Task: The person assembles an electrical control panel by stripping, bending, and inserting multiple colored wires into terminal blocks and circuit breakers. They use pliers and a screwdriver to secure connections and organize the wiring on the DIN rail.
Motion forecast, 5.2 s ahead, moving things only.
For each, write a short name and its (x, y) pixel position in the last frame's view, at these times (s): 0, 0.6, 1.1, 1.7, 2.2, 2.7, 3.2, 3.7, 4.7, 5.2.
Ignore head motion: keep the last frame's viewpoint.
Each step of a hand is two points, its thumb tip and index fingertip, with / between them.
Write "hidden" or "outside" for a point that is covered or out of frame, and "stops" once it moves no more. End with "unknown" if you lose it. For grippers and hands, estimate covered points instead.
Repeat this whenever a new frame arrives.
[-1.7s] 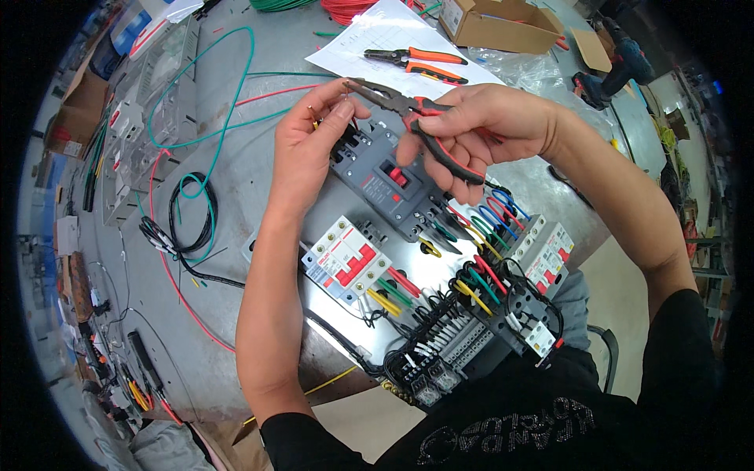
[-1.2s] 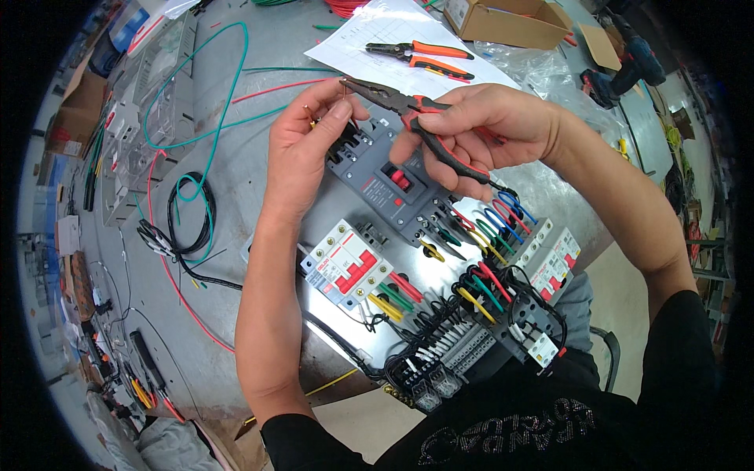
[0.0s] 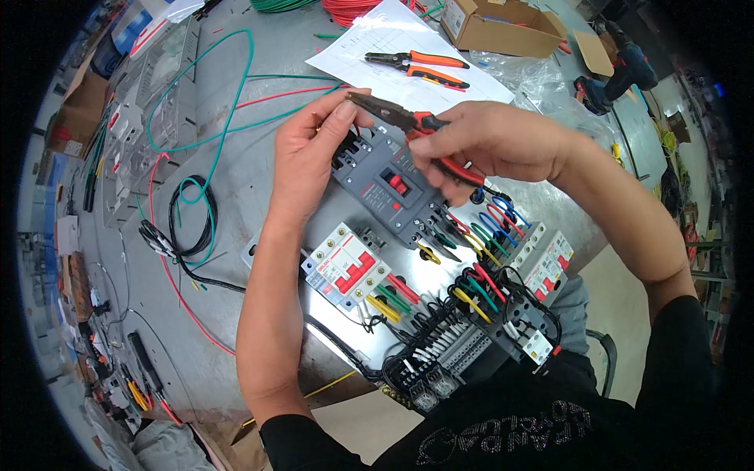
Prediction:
red and black long-nose pliers: (419, 124) (416, 108) (419, 109) (414, 113) (408, 114) (400, 112) (446, 96) (381, 68) (398, 66) (390, 67)
left hand: (353, 108)/(364, 93) (351, 104)/(359, 85) (350, 110)/(360, 101) (347, 109)/(356, 100) (349, 107)/(357, 98) (344, 106)/(354, 102) (339, 101)/(351, 96) (331, 103)/(338, 99) (343, 106)/(344, 95) (342, 106)/(343, 95)
right hand: (412, 149)/(426, 173) (418, 128)/(435, 111) (417, 139)/(428, 133) (407, 135)/(427, 159) (400, 124)/(406, 158) (391, 135)/(409, 148) (448, 122)/(443, 124) (407, 67)/(393, 55) (415, 61)/(417, 59) (420, 65)/(420, 62)

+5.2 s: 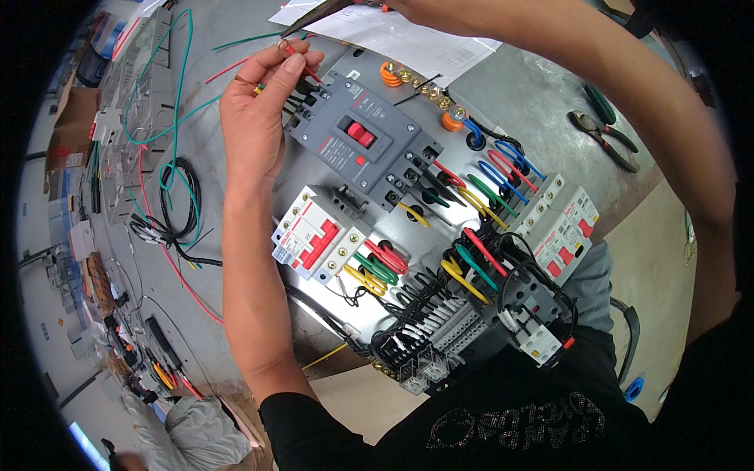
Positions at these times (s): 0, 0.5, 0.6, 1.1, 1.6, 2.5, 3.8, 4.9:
red and black long-nose pliers: (349, 2) outside outside outside outside (363, 31) (392, 39) (355, 41)
short red wire: (306, 67) (302, 63) (302, 61) (302, 61) (313, 50) (301, 54) (311, 69) (311, 69)
short green wire: (295, 94) (295, 94) (295, 94) (295, 94) (295, 94) (295, 94) (276, 89) (274, 86)
left hand: (297, 57)/(301, 44) (304, 61)/(312, 43) (306, 65)/(313, 44) (309, 69)/(318, 53) (318, 55)/(324, 49) (310, 62)/(310, 49) (289, 81)/(296, 65) (297, 64)/(299, 59)
right hand: outside outside outside outside outside (392, 43)/(407, 25) (409, 60)/(434, 46) (392, 44)/(394, 27)

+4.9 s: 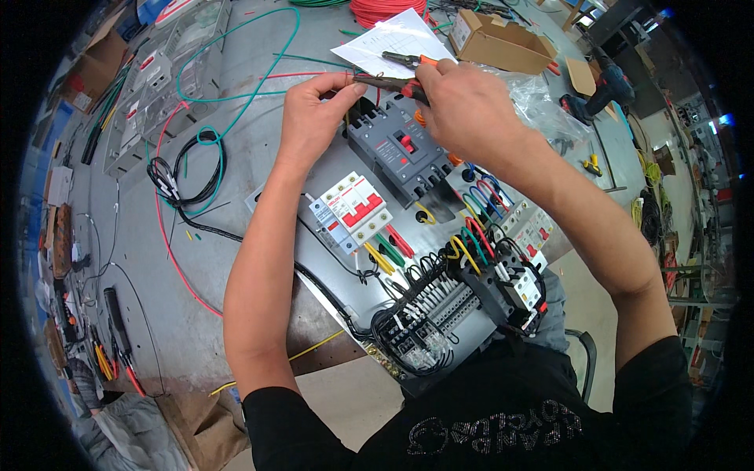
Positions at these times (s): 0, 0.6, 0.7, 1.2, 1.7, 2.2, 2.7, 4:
right hand: (434, 96)/(436, 86) (411, 119)/(425, 116) (412, 131)/(428, 133) (410, 123)/(420, 133) (408, 115)/(426, 130) (420, 114)/(431, 109) (413, 114)/(428, 118) (435, 106)/(431, 91)

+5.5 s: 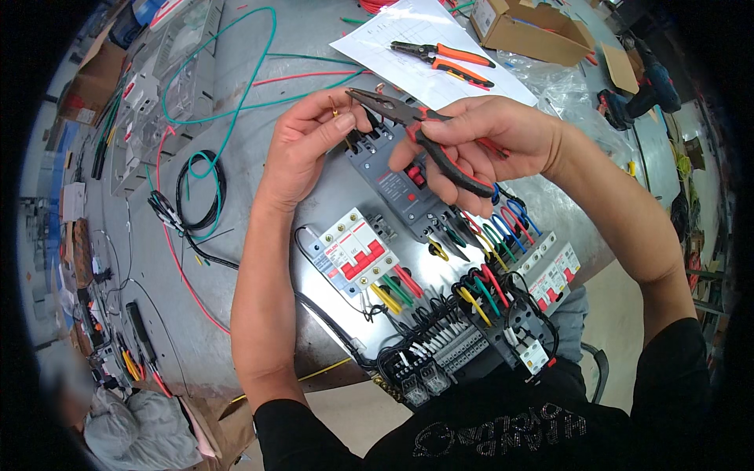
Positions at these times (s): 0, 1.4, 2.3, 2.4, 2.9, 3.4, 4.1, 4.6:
red and black long-nose pliers: (419, 120) (419, 110) (414, 100) (413, 102) (412, 113) (408, 98) (403, 111) (434, 105)
left hand: (348, 120)/(362, 94) (364, 102)/(372, 85) (346, 108)/(357, 96) (349, 110)/(359, 96) (350, 109)/(361, 98) (351, 104)/(362, 98) stops
right hand: (429, 118)/(406, 168) (404, 136)/(444, 154) (408, 127)/(442, 111) (405, 131)/(443, 137) (399, 124)/(431, 159) (403, 125)/(430, 115) (394, 129)/(422, 161) (434, 136)/(453, 155)

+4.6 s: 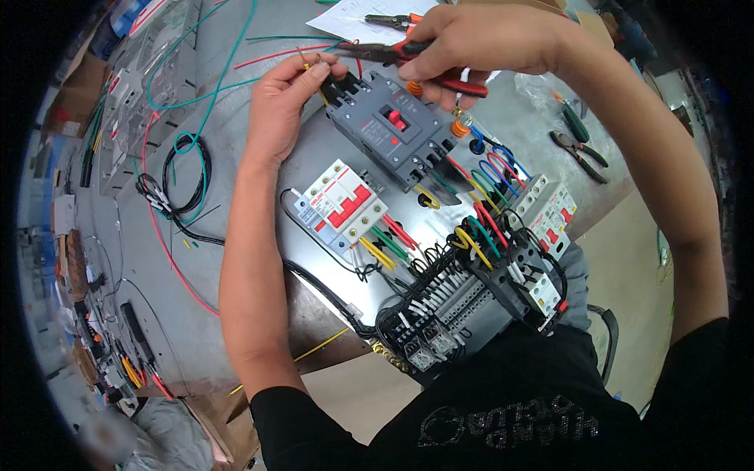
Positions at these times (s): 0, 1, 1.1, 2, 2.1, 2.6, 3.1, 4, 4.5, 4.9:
red and black long-nose pliers: (403, 53) (388, 63) (369, 65) (363, 65) (363, 66) (366, 64) (381, 48) (374, 52) (379, 66) (378, 60)
short yellow wire: (309, 68) (329, 79) (316, 88) (322, 85) (321, 86) (313, 87) (314, 82) (319, 86) (315, 90) (315, 93)
left hand: (324, 66)/(336, 56) (300, 83)/(302, 70) (302, 83)/(304, 69) (312, 82)/(316, 71) (312, 83)/(313, 74) (308, 81)/(311, 72) (298, 72)/(303, 64) (306, 79)/(308, 70) (313, 85)/(313, 77) (321, 76)/(320, 65)
right hand: (406, 80)/(427, 99) (385, 76)/(416, 101) (379, 71)/(411, 100) (371, 102)/(406, 108) (377, 103)/(413, 102) (377, 82)/(388, 103) (430, 68)/(428, 72) (417, 73)/(423, 75) (414, 73)/(406, 60) (415, 72)/(404, 57)

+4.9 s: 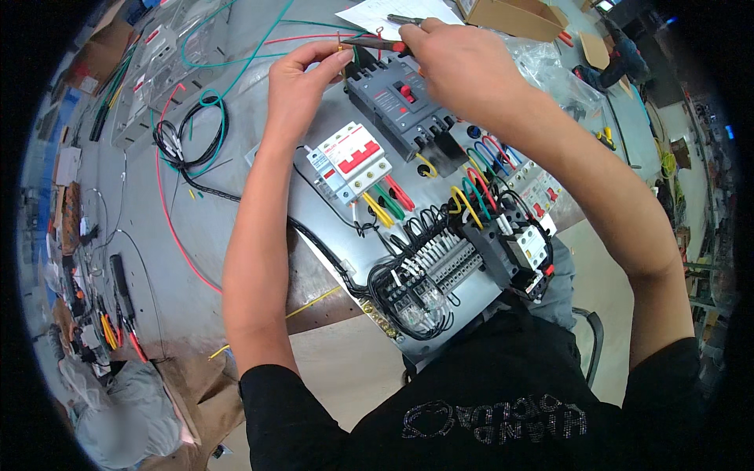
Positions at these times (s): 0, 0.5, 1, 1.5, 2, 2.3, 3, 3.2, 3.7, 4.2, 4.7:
red and black long-nose pliers: (399, 46) (395, 48) (394, 51) (398, 54) (400, 53) (399, 51) (384, 47) (408, 41) (388, 51) (387, 58) (385, 69)
short yellow wire: (343, 64) (343, 66) (340, 69) (346, 67) (344, 69) (344, 67) (341, 70) (345, 61) (340, 77) stops
left hand: (348, 54)/(347, 46) (349, 53)/(351, 47) (338, 56)/(347, 49) (343, 58)/(349, 52) (343, 57)/(350, 53) (344, 55)/(351, 53) (339, 54)/(345, 55) (343, 52)/(353, 43) (332, 63)/(345, 52) (329, 67)/(342, 54) (334, 71)/(344, 63)
right hand: (429, 59)/(421, 47) (422, 56)/(415, 40) (397, 69)/(418, 66) (389, 76)/(412, 94) (393, 73)/(414, 84) (395, 72)/(417, 76) (405, 58)/(405, 49) (413, 60)/(421, 53) (394, 54)/(388, 93) (396, 54)/(373, 94) (393, 70)/(393, 107)

